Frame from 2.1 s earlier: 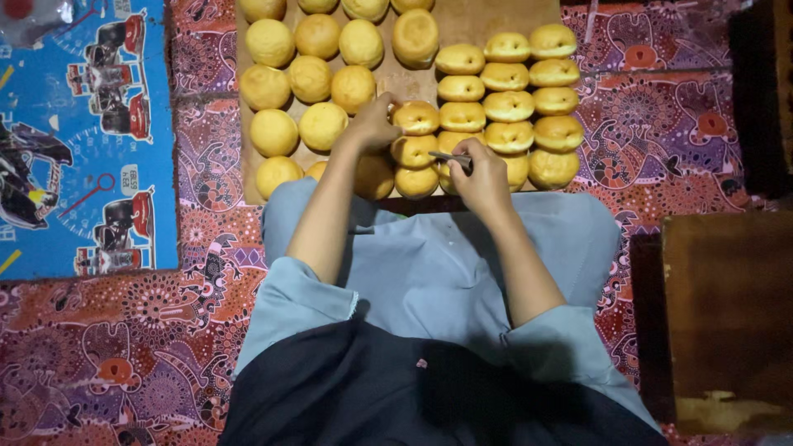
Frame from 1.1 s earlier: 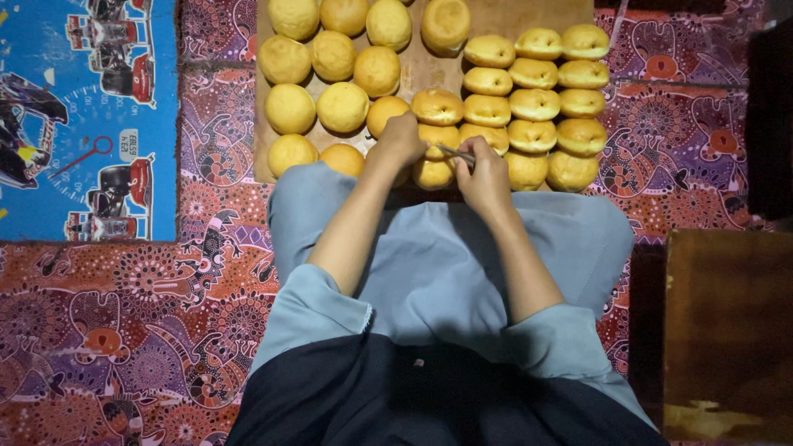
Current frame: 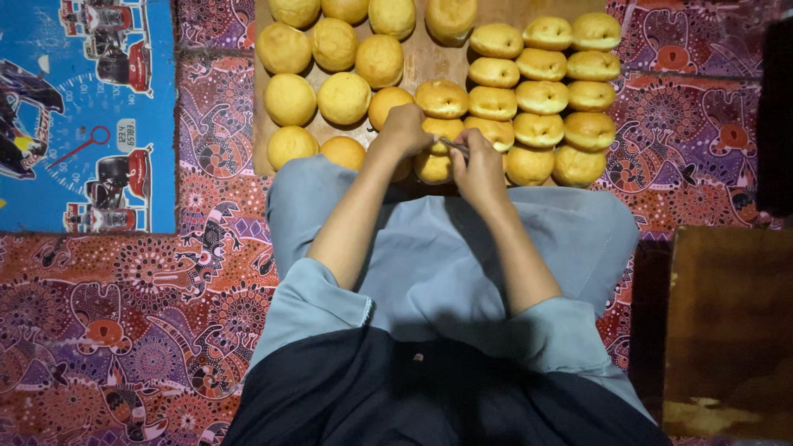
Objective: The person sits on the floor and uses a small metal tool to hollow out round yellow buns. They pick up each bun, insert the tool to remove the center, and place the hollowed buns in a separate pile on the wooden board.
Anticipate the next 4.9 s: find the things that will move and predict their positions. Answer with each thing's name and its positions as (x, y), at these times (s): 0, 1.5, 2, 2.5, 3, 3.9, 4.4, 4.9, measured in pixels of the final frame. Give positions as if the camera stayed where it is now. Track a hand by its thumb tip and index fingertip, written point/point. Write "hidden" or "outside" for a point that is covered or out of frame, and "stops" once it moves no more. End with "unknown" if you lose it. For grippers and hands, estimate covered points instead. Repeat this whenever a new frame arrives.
small metal tool: (455, 146) (533, 180) (540, 165) (500, 165) (499, 143) (498, 183) (494, 195) (503, 200)
round yellow bun: (451, 15) (451, 15) (434, 18) (379, 137) (416, 157) (433, 167) (440, 173) (457, 184)
left hand: (435, 140)/(419, 130) (426, 27)/(407, 16) (419, 23)/outside (337, 110)/(392, 91) (374, 144)/(405, 121) (419, 144)/(422, 113) (446, 160)/(441, 126) (472, 176)/(469, 145)
right hand: (454, 149)/(462, 140) (520, 178)/(534, 176) (530, 160)/(544, 156) (491, 162)/(504, 155) (505, 146)/(508, 140) (519, 168)/(509, 180) (510, 180)/(508, 188) (498, 177)/(496, 183)

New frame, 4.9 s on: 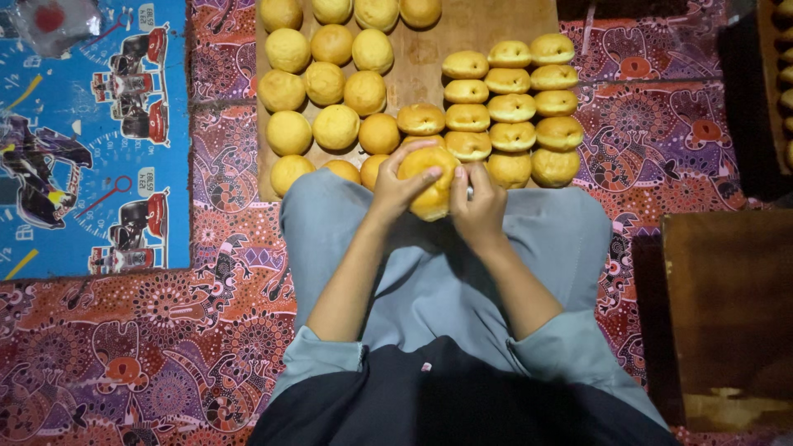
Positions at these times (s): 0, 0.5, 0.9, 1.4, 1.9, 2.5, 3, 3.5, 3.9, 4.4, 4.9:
small metal tool: (468, 188) (474, 175) (467, 176) (477, 176) (471, 179) (451, 183) (453, 185) (470, 191) (448, 179) (467, 181) (488, 184)
round yellow bun: (428, 181) (439, 180) (439, 171) (426, 159) (430, 169) (431, 177) (430, 175) (431, 176) (434, 171) (436, 174) (428, 165)
left hand: (440, 172)/(434, 147) (459, 218)/(431, 138) (455, 187)/(429, 139) (440, 181)/(423, 126) (434, 191)/(438, 132) (432, 192)/(438, 147) (434, 190)/(435, 147) (430, 196)/(438, 146) (442, 191)/(436, 140) (442, 189)/(435, 148) (445, 189)/(426, 131)
right hand: (460, 168)/(460, 175) (464, 157)/(464, 166) (476, 158)/(481, 163) (485, 174)/(505, 170) (470, 178)/(485, 169) (452, 182)/(462, 173) (444, 182)/(453, 175) (480, 185)/(491, 182) (440, 186)/(454, 167) (421, 193)/(439, 167) (508, 184)/(514, 181)

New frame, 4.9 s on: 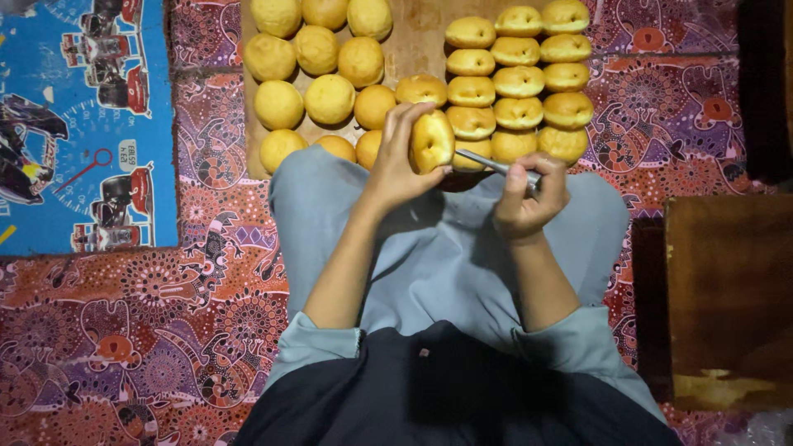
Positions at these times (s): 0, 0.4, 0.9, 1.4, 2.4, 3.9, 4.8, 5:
small metal tool: (496, 166) (459, 164) (546, 143) (534, 125) (511, 112) (444, 101) (425, 102) (423, 102)
round yellow bun: (431, 142) (440, 150) (405, 76) (411, 69) (420, 68) (415, 60) stops
left hand: (448, 169)/(430, 105) (456, 171)/(444, 113) (402, 100)/(409, 44) (397, 81)/(420, 49) (410, 77)/(410, 44) (400, 122)/(404, 82) stops
right hand: (517, 167)/(524, 164) (453, 165)/(466, 156) (559, 139)/(564, 142) (545, 121)/(554, 121) (517, 113)/(531, 109) (447, 92)/(452, 94) (421, 108)/(435, 86) (420, 108)/(437, 86)

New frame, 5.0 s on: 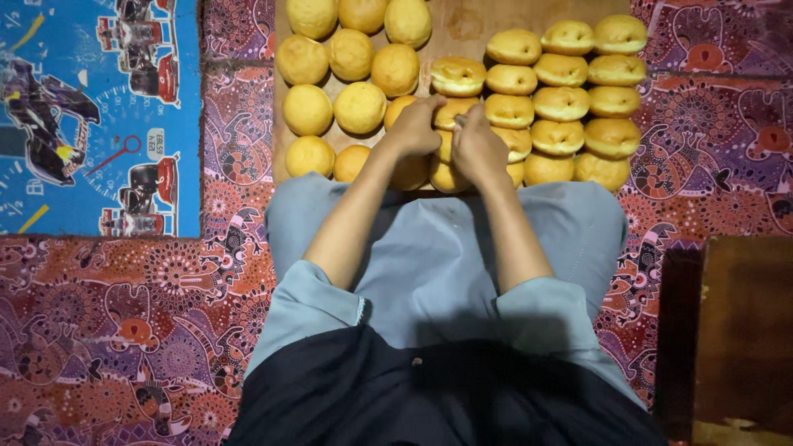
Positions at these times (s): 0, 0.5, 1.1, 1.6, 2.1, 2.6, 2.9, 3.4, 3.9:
small metal tool: (460, 120) (496, 121) (480, 119) (476, 119) (466, 118) (481, 114) (485, 111) (491, 113) (562, 108)
right hand: (456, 126)/(477, 104) (495, 125)/(506, 115) (487, 126)/(489, 110) (483, 125)/(487, 108) (469, 124)/(470, 110) (482, 113)/(486, 104) (485, 112)/(493, 104) (490, 108)/(498, 105) (565, 107)/(578, 108)

